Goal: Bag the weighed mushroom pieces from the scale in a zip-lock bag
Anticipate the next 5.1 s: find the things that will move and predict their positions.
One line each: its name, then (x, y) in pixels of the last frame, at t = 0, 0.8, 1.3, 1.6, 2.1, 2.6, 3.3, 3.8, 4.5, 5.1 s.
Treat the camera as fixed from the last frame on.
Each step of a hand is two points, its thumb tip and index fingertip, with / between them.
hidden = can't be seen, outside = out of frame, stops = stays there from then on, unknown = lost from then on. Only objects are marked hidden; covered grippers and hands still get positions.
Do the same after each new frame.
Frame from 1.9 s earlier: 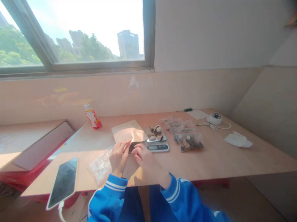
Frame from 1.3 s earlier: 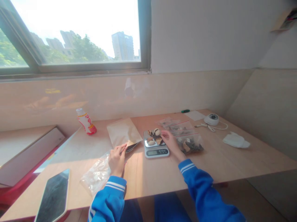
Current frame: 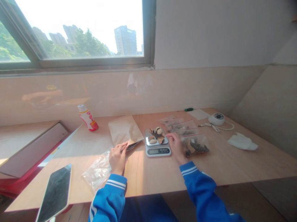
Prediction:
clear zip-lock bag: hidden hidden hidden hidden (113, 165) (142, 146) (149, 140) (144, 143) stops
left hand: (127, 147)/(127, 144) (121, 148)/(123, 144) (123, 147)/(123, 142) (118, 148)/(121, 141) (115, 163)/(118, 163) (146, 159)/(149, 151) (138, 142)/(139, 138) (136, 146)/(136, 143) stops
right hand: (171, 137)/(167, 138) (127, 150)/(122, 152) unknown

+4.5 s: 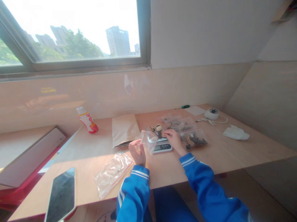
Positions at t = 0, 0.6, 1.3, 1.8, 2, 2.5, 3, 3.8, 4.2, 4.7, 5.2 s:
dried mushroom pieces: (158, 133) (154, 133) (154, 130) (154, 130) (154, 130) (144, 139) (144, 146) (144, 148) (145, 149) stops
left hand: (140, 143)/(140, 141) (141, 143)/(139, 140) (138, 144)/(137, 141) (138, 144)/(137, 141) (138, 144)/(137, 141) (138, 143)/(136, 140) (137, 144)/(135, 141) (137, 144)/(135, 141) (136, 145)/(134, 142) (136, 144)/(135, 142) (133, 145)/(131, 142)
right hand: (165, 133)/(163, 133) (150, 138)/(146, 134) (153, 139)/(149, 134) (158, 133)/(154, 133) (160, 131)/(158, 129) (148, 132)/(145, 131) unknown

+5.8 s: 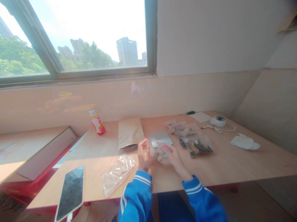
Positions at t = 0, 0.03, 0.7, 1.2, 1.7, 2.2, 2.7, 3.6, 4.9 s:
clear zip-lock bag: (158, 152) (158, 152) (162, 154) (162, 154) (164, 155) (164, 155) (163, 155) (163, 157) (163, 159)
dried mushroom pieces: (159, 156) (159, 156) (163, 159) (164, 159) (164, 160) (165, 160) (164, 160) (165, 162) (163, 163)
left hand: (147, 146)/(146, 139) (148, 146)/(147, 140) (147, 144)/(148, 143) (148, 145)/(149, 146) (151, 146)/(150, 146) (149, 146)/(149, 147) (149, 146)/(149, 147) (151, 147)/(151, 147) (154, 151)/(153, 151)
right hand: (163, 144)/(158, 144) (162, 145)/(158, 144) (173, 146)/(170, 145) (176, 147)/(172, 146) (176, 148)/(172, 146) (178, 147)/(176, 146) (178, 148)/(176, 147) (174, 148)/(172, 148) (171, 150)/(170, 150)

